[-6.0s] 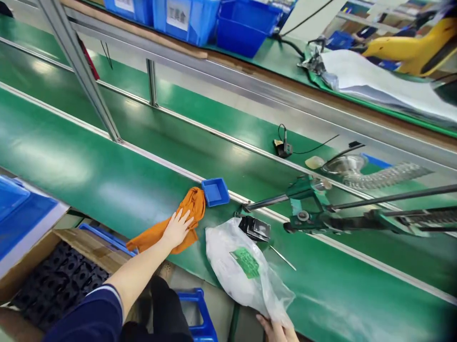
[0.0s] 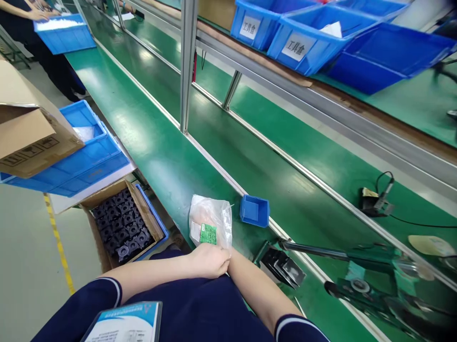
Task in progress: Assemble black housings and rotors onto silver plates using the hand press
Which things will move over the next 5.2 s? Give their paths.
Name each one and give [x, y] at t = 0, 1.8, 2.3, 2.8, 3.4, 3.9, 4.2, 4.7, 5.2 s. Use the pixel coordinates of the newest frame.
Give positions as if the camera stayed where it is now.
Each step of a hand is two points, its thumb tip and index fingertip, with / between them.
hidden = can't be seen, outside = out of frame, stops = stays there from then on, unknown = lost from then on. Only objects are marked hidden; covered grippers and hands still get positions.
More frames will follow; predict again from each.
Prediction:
clear plastic bag with green label: [211, 226] hidden [220, 228] [221, 229] [198, 217] [208, 225] [207, 224] [213, 226] [209, 214]
small blue tray: [254, 211] [259, 201] [244, 201] [250, 205] stops
bunch of white rubber rings: hidden hidden hidden hidden hidden [248, 240] [249, 239] [265, 243] [272, 239]
left hand: [228, 262]/[224, 263] [255, 196]/[254, 190] [244, 194]/[242, 187] unknown

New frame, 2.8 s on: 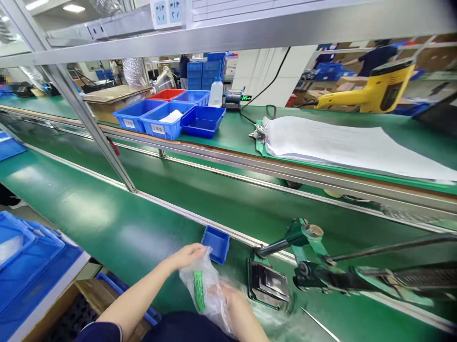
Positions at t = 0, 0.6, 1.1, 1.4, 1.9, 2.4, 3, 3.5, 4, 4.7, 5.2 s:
clear plastic bag with green label: [206, 288] [179, 285] [193, 288] [192, 287] [198, 286] [187, 274] [194, 284] [185, 284] stops
bunch of white rubber rings: hidden hidden [212, 298] [209, 299] [226, 291] [227, 283] [236, 255] [218, 240] stops
right hand: [211, 296]/[205, 303] [194, 300]/[185, 300] [216, 304]/[207, 300] [212, 307]/[208, 304] [223, 295]/[221, 295] [227, 293]/[226, 292] [239, 262]/[243, 255] [214, 237]/[217, 236] [214, 247]/[216, 238] [204, 250]/[202, 245] [190, 256]/[193, 251]

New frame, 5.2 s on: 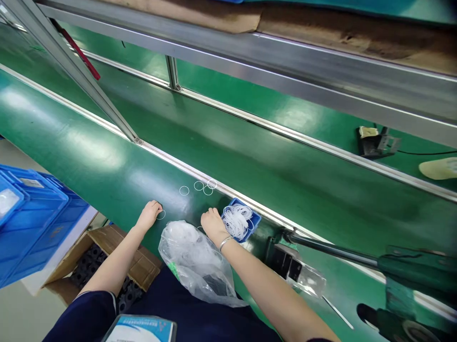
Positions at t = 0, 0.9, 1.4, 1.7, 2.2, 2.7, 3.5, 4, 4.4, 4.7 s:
bunch of white rubber rings: [237, 220] [237, 220] [237, 220] [237, 220] [237, 220] [237, 220] [241, 215] [239, 214] [236, 212] [234, 211]
few loose white rubber rings: [206, 187] [206, 185] [211, 187] [212, 188] [211, 185] [236, 208] hidden hidden hidden hidden
left hand: [164, 210]/[163, 206] [197, 189]/[196, 183] [208, 190]/[207, 183] [214, 189]/[212, 182] [210, 187]/[208, 182] [226, 200]/[230, 199] [241, 218]/[241, 209] [241, 214]/[242, 206] [242, 204]/[242, 198] [246, 189]/[244, 182]
right hand: [199, 223]/[203, 218] [200, 233]/[202, 227] [207, 240]/[208, 234] [205, 237]/[206, 230] [199, 230]/[203, 225] [239, 215]/[240, 216] [215, 237]/[218, 233] [225, 234]/[228, 230] [249, 212]/[250, 214] [257, 215]/[257, 215]

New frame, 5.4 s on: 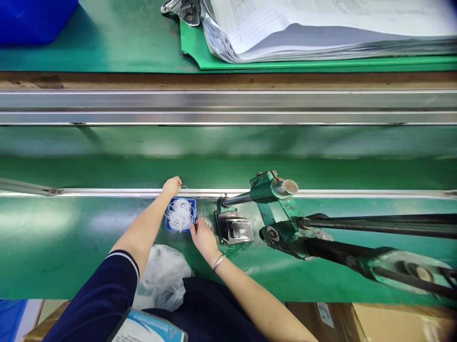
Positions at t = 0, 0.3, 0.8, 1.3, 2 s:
small blue tray: [181, 215] [180, 214] [179, 219] [187, 242] [273, 264]
bunch of white rubber rings: [180, 214] [180, 214] [178, 219] [187, 241] [272, 263]
left hand: [185, 184]/[182, 181] [177, 196]/[175, 193] [180, 215]/[177, 210] [180, 242]/[191, 235] [284, 279]/[288, 270]
right hand: [191, 225]/[194, 226] [190, 224]/[194, 225] [184, 228]/[188, 230] [193, 252]/[196, 254] [279, 273]/[279, 276]

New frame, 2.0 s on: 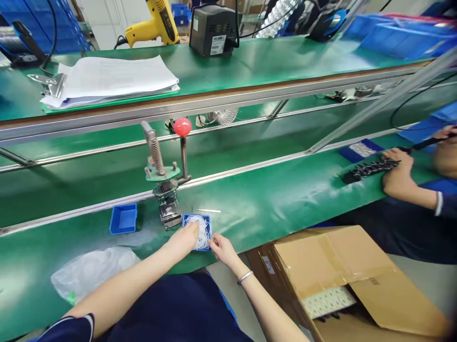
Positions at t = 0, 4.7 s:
thin metal rod: [208, 210] [31, 221]
left hand: [199, 238]/[202, 231] outside/[13, 223]

